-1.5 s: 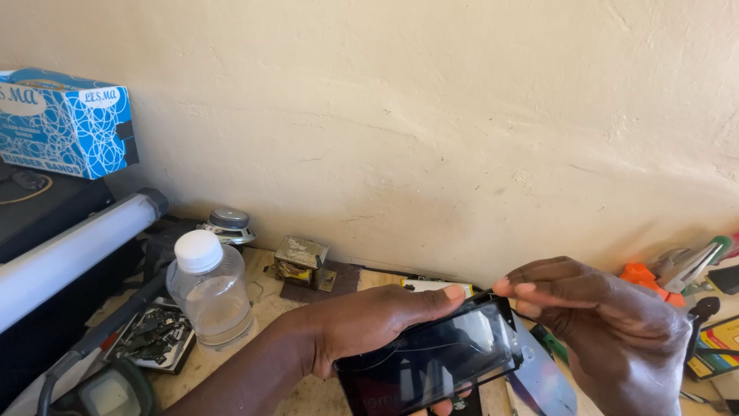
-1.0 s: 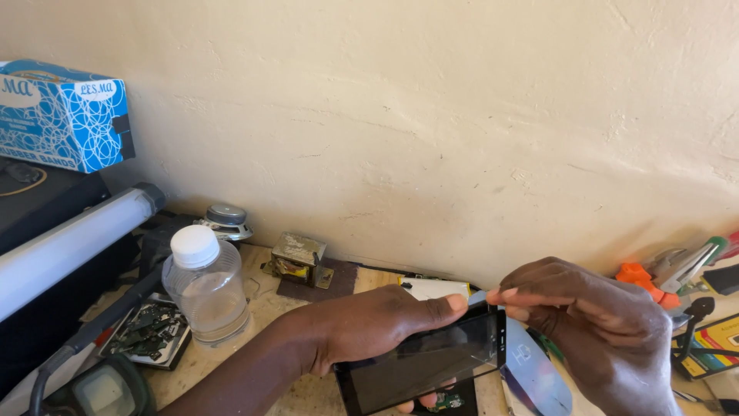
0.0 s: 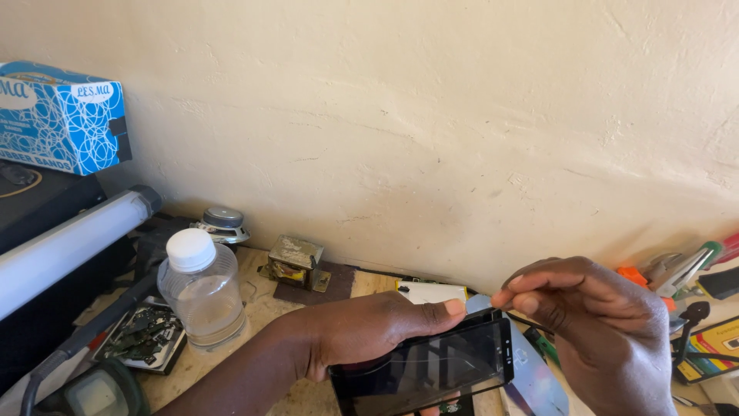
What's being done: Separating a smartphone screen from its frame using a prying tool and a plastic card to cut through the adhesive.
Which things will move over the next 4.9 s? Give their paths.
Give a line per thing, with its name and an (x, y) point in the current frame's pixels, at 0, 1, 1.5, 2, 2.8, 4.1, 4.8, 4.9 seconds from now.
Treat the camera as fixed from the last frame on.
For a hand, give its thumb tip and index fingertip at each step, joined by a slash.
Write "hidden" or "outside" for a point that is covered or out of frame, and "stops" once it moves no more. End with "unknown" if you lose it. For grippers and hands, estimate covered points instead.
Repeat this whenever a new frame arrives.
black smartphone with cracked screen: (424, 369) (430, 357) (427, 360) (423, 367) (472, 332) (472, 343) stops
left hand: (461, 294)/(469, 376) (462, 286)/(469, 351) (463, 286)/(461, 333) (468, 298)/(452, 380) (468, 269)/(511, 319) (480, 281)/(499, 351) (484, 282)/(491, 369) (483, 282)/(489, 367)
right hand: (519, 297)/(516, 285) (511, 304)/(508, 298) (504, 312)/(501, 311) (506, 307)/(503, 305) (530, 276)/(553, 258) (527, 285)/(548, 284) (527, 281)/(531, 292) (521, 283)/(538, 291)

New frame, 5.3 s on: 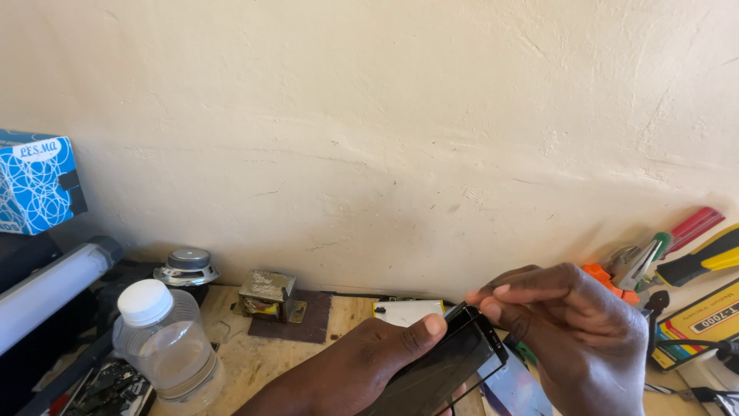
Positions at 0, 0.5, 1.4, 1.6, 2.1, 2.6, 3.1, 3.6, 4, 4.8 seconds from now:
black smartphone with cracked screen: (439, 373) (441, 365) (430, 381) (428, 382) (431, 379) (417, 356) (415, 351) (428, 373) stops
blue plastic card marked HD: (516, 387) (516, 387) (516, 387) (516, 387) (516, 387) (508, 377) (518, 358) (592, 254) (594, 256) (527, 238)
thin metal prying needle: hidden hidden hidden hidden (467, 324) (452, 266) (447, 265) (471, 288) (474, 289) (470, 277)
left hand: (442, 308)/(459, 385) (445, 307)/(456, 393) (441, 312)/(449, 405) (442, 315)/(445, 403) (449, 320)/(437, 402) (421, 291)/(451, 356) (419, 296)/(448, 348) (440, 311)/(458, 379) (444, 310)/(464, 380) (438, 303)/(465, 377)
right hand: (486, 305)/(500, 304) (476, 295)/(491, 297) (493, 315)/(473, 302) (492, 302)/(472, 302) (481, 300)/(466, 282) (495, 331)/(498, 319) (488, 327)/(485, 319) (610, 258)/(608, 227) (620, 258)/(612, 252) (513, 272)/(509, 260)

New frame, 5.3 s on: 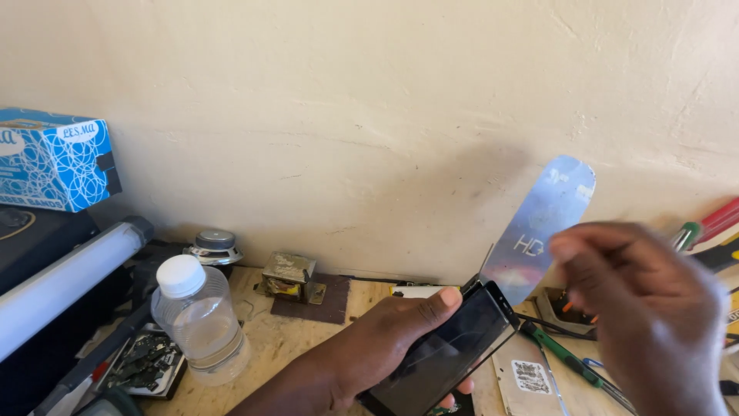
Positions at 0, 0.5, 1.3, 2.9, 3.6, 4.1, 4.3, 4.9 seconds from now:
black smartphone with cracked screen: (445, 356) (450, 363) (427, 322) (438, 289) (427, 330) (429, 346) (428, 342) (427, 333)
blue plastic card marked HD: (540, 229) (568, 224) (513, 186) (478, 191) (515, 203) (503, 239) (495, 234) (494, 228)
thin metal prying needle: (486, 259) (501, 279) hidden (224, 214) (231, 223) stops
left hand: (456, 282)/(478, 354) (468, 301)/(472, 369) (425, 256)/(464, 316) (438, 323)/(477, 366) (434, 260)/(465, 332) (448, 276)/(463, 349) (440, 272)/(465, 334) (431, 259)/(463, 324)
right hand: (561, 245)/(558, 242) (523, 269)/(514, 266) (482, 325)/(499, 343) (262, 227)/(251, 231) (503, 243)/(499, 230) (482, 273)/(476, 263) stops

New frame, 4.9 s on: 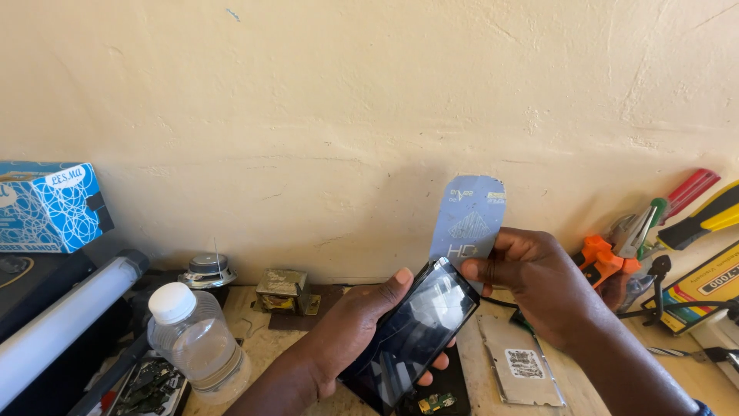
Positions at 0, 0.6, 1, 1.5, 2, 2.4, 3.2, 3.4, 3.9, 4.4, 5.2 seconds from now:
black smartphone with cracked screen: (411, 337) (410, 337) (407, 335) (402, 327) (406, 335) (405, 333) (404, 336) (407, 334) (404, 328) (400, 322) (397, 312)
blue plastic card marked HD: (468, 229) (475, 225) (474, 224) (473, 210) (479, 220) (472, 220) (475, 213) (474, 211) (483, 207) (485, 210) (451, 212)
left hand: (407, 267)/(446, 325) (404, 263)/(450, 336) (402, 262)/(454, 322) (393, 254)/(452, 312) (401, 262)/(456, 323) (401, 259)/(456, 321) (396, 262)/(462, 316) (398, 259)/(466, 312) (391, 256)/(457, 318) (379, 252)/(449, 288) (371, 253)/(434, 274)
right hand: (461, 268)/(457, 264) (467, 265)/(459, 256) (466, 261)/(460, 254) (471, 266)/(469, 267) (479, 278)/(470, 276) (474, 275)/(461, 275) (472, 274)/(461, 263) (473, 271)/(457, 256) (474, 266)/(461, 258) (465, 274)/(473, 279) (448, 264)/(454, 294)

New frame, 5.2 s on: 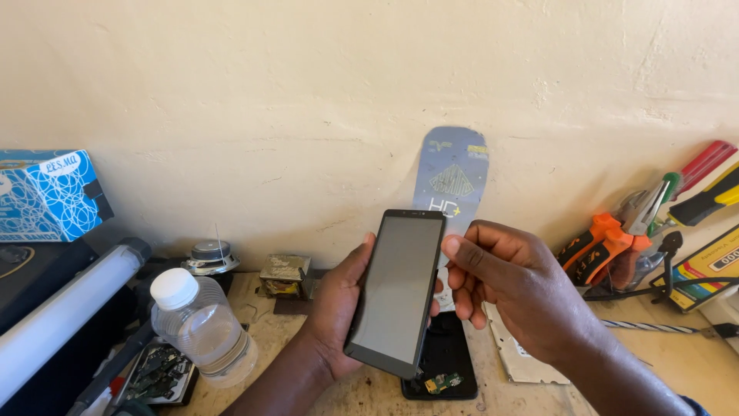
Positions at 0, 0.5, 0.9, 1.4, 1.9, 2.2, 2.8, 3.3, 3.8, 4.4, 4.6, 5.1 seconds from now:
black smartphone with cracked screen: (396, 292) (397, 290) (391, 283) (390, 283) (379, 270) (378, 269) (391, 277) (409, 304) (424, 340) (419, 356) (427, 323) (414, 281)
blue plastic card marked HD: (450, 188) (447, 187) (440, 207) (435, 215) (433, 234) (431, 242) (449, 253) (477, 208) (462, 221) (455, 235) (486, 221) (495, 232)
left hand: (369, 233)/(433, 254) (366, 228)/(450, 278) (355, 222)/(440, 261) (354, 219)/(430, 251) (340, 216)/(390, 233) (338, 214)/(391, 232) (352, 218)/(401, 225) (394, 233)/(451, 300) (425, 259)/(469, 343) (392, 238)/(468, 337) (352, 209)/(438, 283) (328, 201)/(401, 229)
right hand: (447, 242)/(454, 272) (447, 240)/(456, 276) (440, 259)/(451, 292) (435, 276)/(464, 299) (427, 286)/(450, 312) (426, 294)/(443, 318) (436, 281)/(432, 277) (474, 237)/(470, 234) (472, 237)/(461, 233) (448, 267)/(447, 268) (476, 258)/(467, 246) (470, 273)/(459, 254)

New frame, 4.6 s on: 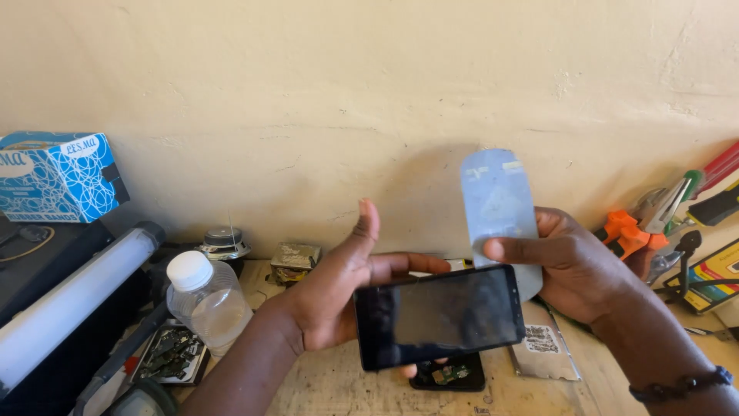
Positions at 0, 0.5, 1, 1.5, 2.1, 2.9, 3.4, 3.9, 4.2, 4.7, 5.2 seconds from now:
black smartphone with cracked screen: (439, 317) (426, 275) (400, 283) (395, 303) (401, 308) (397, 309) (402, 320) (423, 343) (399, 318) (371, 286) (378, 289)
blue plastic card marked HD: (500, 217) (508, 229) (487, 241) (465, 252) (470, 251) (460, 251) (463, 247) (484, 238) (472, 245) (447, 252) (452, 243)
left hand: (367, 201)/(451, 278) (343, 192)/(414, 222) (304, 195)/(373, 202) (306, 196)/(378, 221) (340, 204)/(391, 226) (343, 201)/(390, 226) (355, 210)/(401, 236) (375, 220)/(424, 253) (342, 202)/(401, 230) (284, 178)/(364, 204) (279, 179)/(364, 208)
right hand: (489, 254)/(479, 242) (482, 269)/(471, 250) (457, 281)/(449, 258) (426, 283)/(430, 267) (426, 275)/(413, 256) (428, 284)/(411, 266) (431, 280)/(409, 246) (441, 262)/(421, 247) (433, 277)/(415, 244) (424, 293)/(438, 299) (426, 286)/(418, 276)

